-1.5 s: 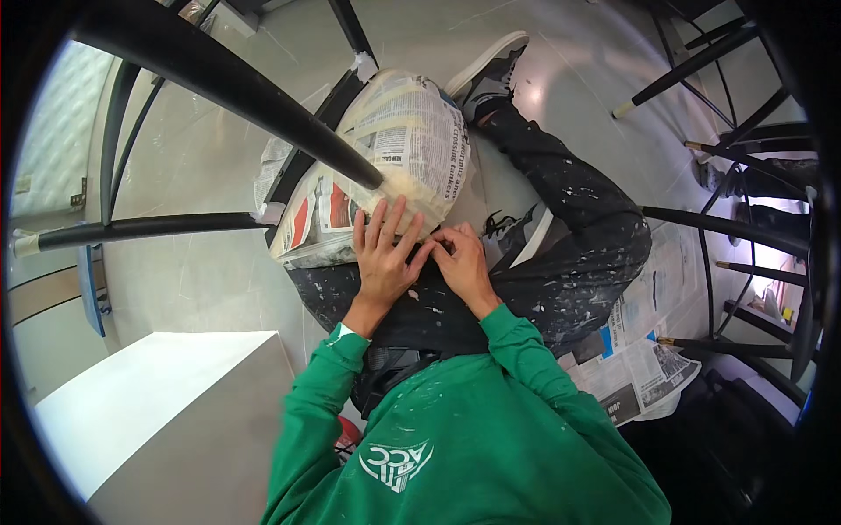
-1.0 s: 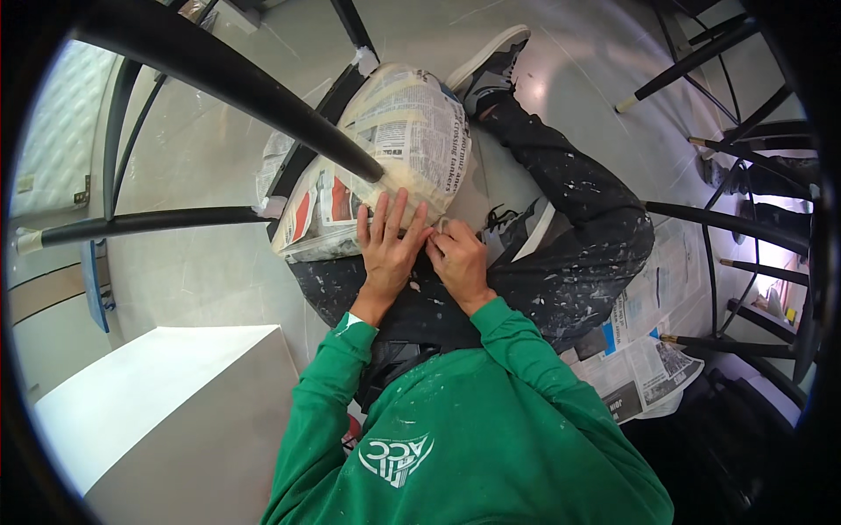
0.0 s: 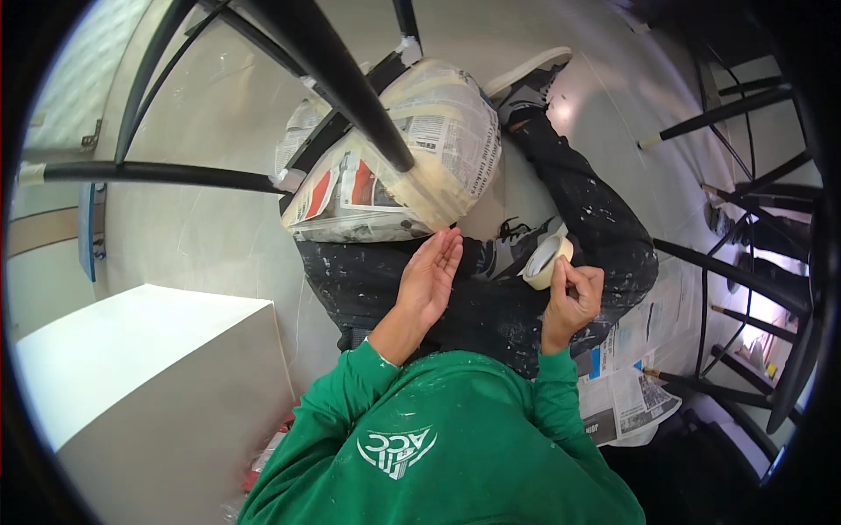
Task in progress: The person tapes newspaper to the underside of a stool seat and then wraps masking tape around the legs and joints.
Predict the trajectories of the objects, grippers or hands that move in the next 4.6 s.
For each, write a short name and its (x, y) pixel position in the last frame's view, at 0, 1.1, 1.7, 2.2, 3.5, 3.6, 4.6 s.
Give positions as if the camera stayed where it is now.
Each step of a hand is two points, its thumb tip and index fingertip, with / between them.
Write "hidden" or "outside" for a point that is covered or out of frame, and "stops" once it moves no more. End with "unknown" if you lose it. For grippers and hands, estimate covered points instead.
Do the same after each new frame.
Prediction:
black metal stool with newspaper-wrapped seat: (361, 131) (361, 131) (350, 112) (318, 125) (305, 139) stops
roll of masking tape: (547, 261) (550, 209) (474, 234) (471, 196) (454, 216) (443, 222) (400, 274)
left hand: (437, 234)/(445, 230) (251, 216)/(266, 215) (227, 147)/(240, 175) (219, 205)/(243, 222) (286, 272)/(294, 265) (285, 261)/(286, 254) (374, 252)/(371, 249)
right hand: (555, 262)/(561, 260) (572, 183)/(568, 177) (476, 208)/(480, 208) (466, 165)/(479, 159) (446, 203)/(452, 191) (431, 228)/(437, 213) (394, 289)/(437, 227)

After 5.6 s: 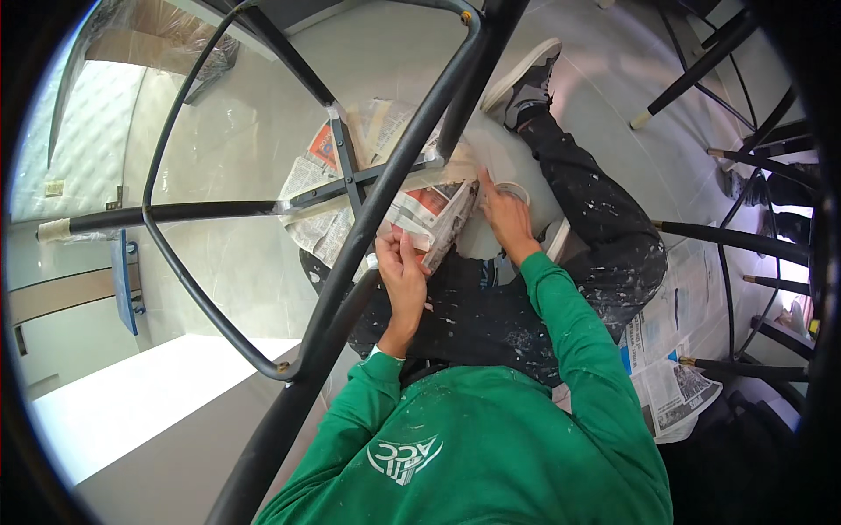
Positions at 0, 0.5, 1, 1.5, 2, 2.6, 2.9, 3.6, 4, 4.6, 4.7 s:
roll of masking tape: (510, 201) (491, 206) (491, 206) (491, 206) (491, 206) (491, 206) (495, 205) (473, 232) (486, 253) (483, 265) (480, 266)
left hand: (404, 236)/(406, 236) (415, 245)/(418, 243) (437, 263)/(419, 230) (441, 273)/(434, 251) (437, 271)/(431, 240) (444, 275)/(436, 238) (445, 252)/(425, 213) (445, 225)/(455, 207) (466, 239)/(469, 224) (477, 244)/(464, 237) (477, 241)/(460, 232)
right hand: (482, 207)/(483, 184) (435, 241)/(438, 241) (477, 226)/(485, 228) (436, 239)/(455, 239) (437, 237)/(457, 236) (465, 225)/(478, 222) (496, 223)/(494, 212) (481, 270)/(481, 250) (484, 285)/(484, 270) (486, 252)/(486, 245) (485, 251)/(484, 244)

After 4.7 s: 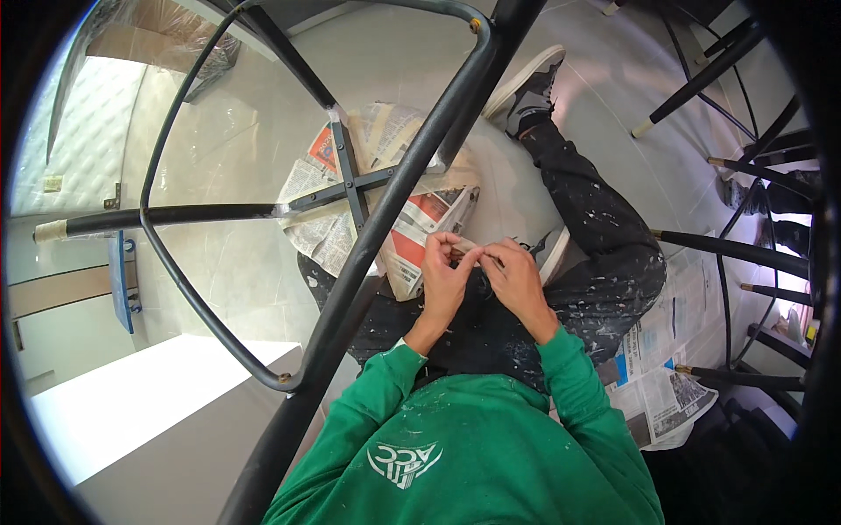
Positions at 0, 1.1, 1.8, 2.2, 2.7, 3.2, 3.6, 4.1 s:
black metal stool with newspaper-wrapped seat: (352, 186) (352, 186) (352, 186) (352, 186) (352, 186) (355, 166) (318, 172) (302, 184)
roll of masking tape: (478, 273) (515, 231) stops
left hand: (476, 247)/(458, 239) (423, 234)/(417, 231) (418, 224)/(397, 203) (415, 235)/(405, 213) (308, 306)/(286, 273) (219, 216)/(188, 218) (215, 264)/(180, 276) (254, 308)/(218, 297)
right hand: (484, 258)/(483, 251) (431, 234)/(438, 233) (439, 233)/(462, 228) (441, 233)/(461, 223) (368, 322)/(358, 270) (333, 286)/(351, 281) (361, 161)/(385, 172) (361, 107)/(373, 122)

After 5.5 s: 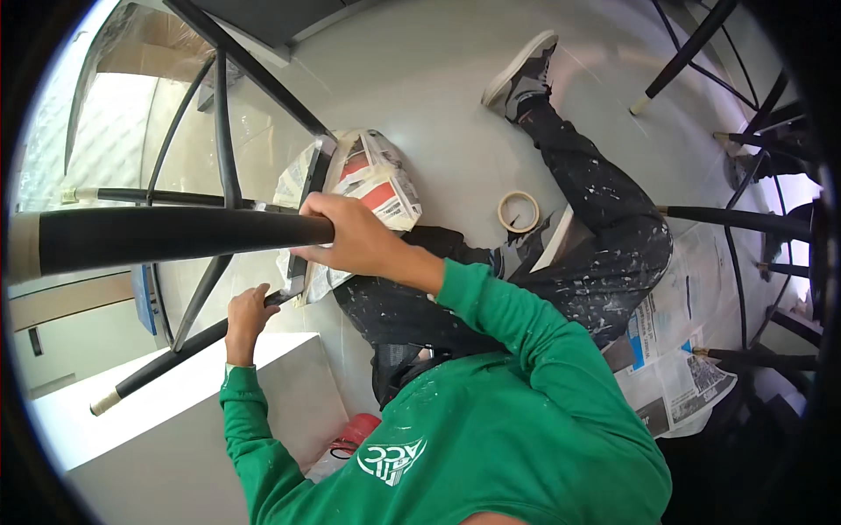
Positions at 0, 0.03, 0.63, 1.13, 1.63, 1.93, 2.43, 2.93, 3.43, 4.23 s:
black metal stool with newspaper-wrapped seat: (300, 203) (301, 206) (310, 201) (307, 197) (309, 200) (315, 192) (316, 197) (327, 196) (329, 185) (309, 194)
roll of masking tape: (518, 211) (518, 211) (518, 211) (518, 211) (518, 211) (518, 211) (518, 211) (518, 211) (520, 210) (428, 198)
left hand: (279, 308)/(269, 292) (281, 306)/(270, 287) (301, 292)/(283, 267) (348, 258)/(314, 233) (306, 210)/(310, 215) (278, 208)/(284, 215) (249, 203)/(236, 185) (324, 227)/(279, 205) (364, 230)/(314, 198) (339, 244)/(323, 231)
right hand: (309, 250)/(313, 225) (315, 252)/(316, 221) (473, 218)/(473, 186) (413, 224)/(413, 220) (418, 222)/(412, 217) (427, 231)/(413, 221) (419, 241)/(399, 232) (485, 214)/(481, 197) (508, 231)/(513, 224) (422, 204)/(421, 207)

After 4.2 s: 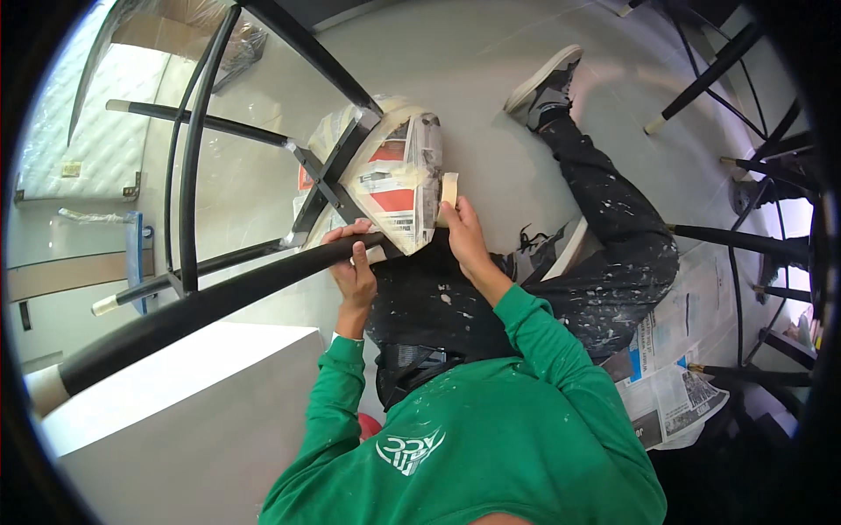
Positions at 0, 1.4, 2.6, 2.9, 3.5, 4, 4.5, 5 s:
roll of masking tape: (448, 197) (462, 220) (427, 305) (433, 317) (420, 310) (437, 317) (436, 303) (436, 298)
left hand: (360, 241)/(342, 226) (377, 250)/(368, 233) (387, 267)/(385, 266) (402, 265)/(395, 259) (422, 285)/(390, 263) (413, 289)/(431, 282) (410, 275)/(424, 276) (407, 271)/(423, 271)
right hand: (444, 203)/(441, 206) (457, 230)/(454, 232) (422, 301)/(436, 298) (427, 313)/(437, 290) (409, 281)/(414, 274) (412, 245)/(418, 242) (400, 244)/(405, 239) (397, 238)/(400, 232)

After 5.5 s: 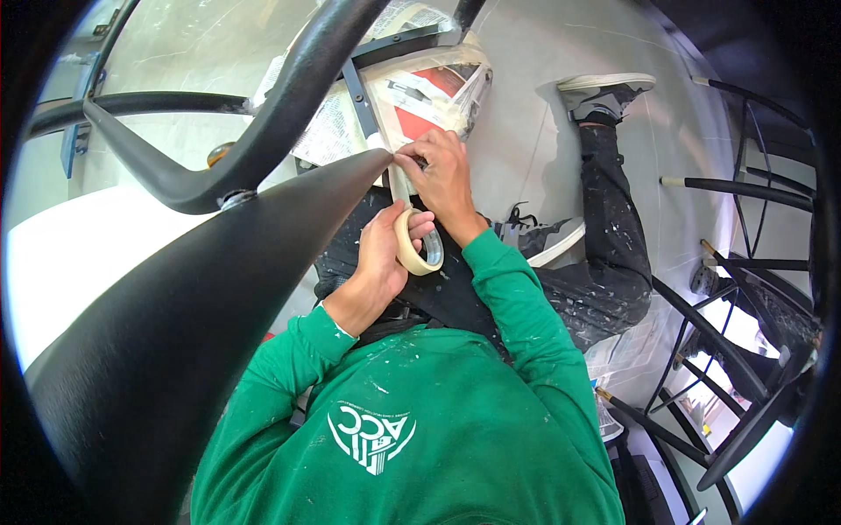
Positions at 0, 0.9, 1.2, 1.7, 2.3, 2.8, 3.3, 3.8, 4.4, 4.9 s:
roll of masking tape: (419, 241) (415, 240) (412, 240) (406, 240) (403, 244) (399, 265) (440, 273) (458, 269) (461, 271) (411, 280)
left hand: (395, 202)/(412, 206) (393, 201)/(405, 211) (394, 203)/(404, 208) (398, 195)/(400, 200) (400, 191)/(401, 197) (402, 194)/(402, 202) (386, 198)/(399, 201) (401, 189)/(405, 189) (423, 231)/(423, 180) (405, 242)/(400, 223)
right hand: (400, 160)/(404, 156) (419, 174)/(414, 165) (398, 235)/(420, 225) (406, 202)/(410, 206) (403, 209)/(410, 210) (407, 261)/(417, 263) (445, 276)/(450, 276) (468, 272)/(474, 273) (472, 277)/(478, 275) (407, 218)/(411, 214)

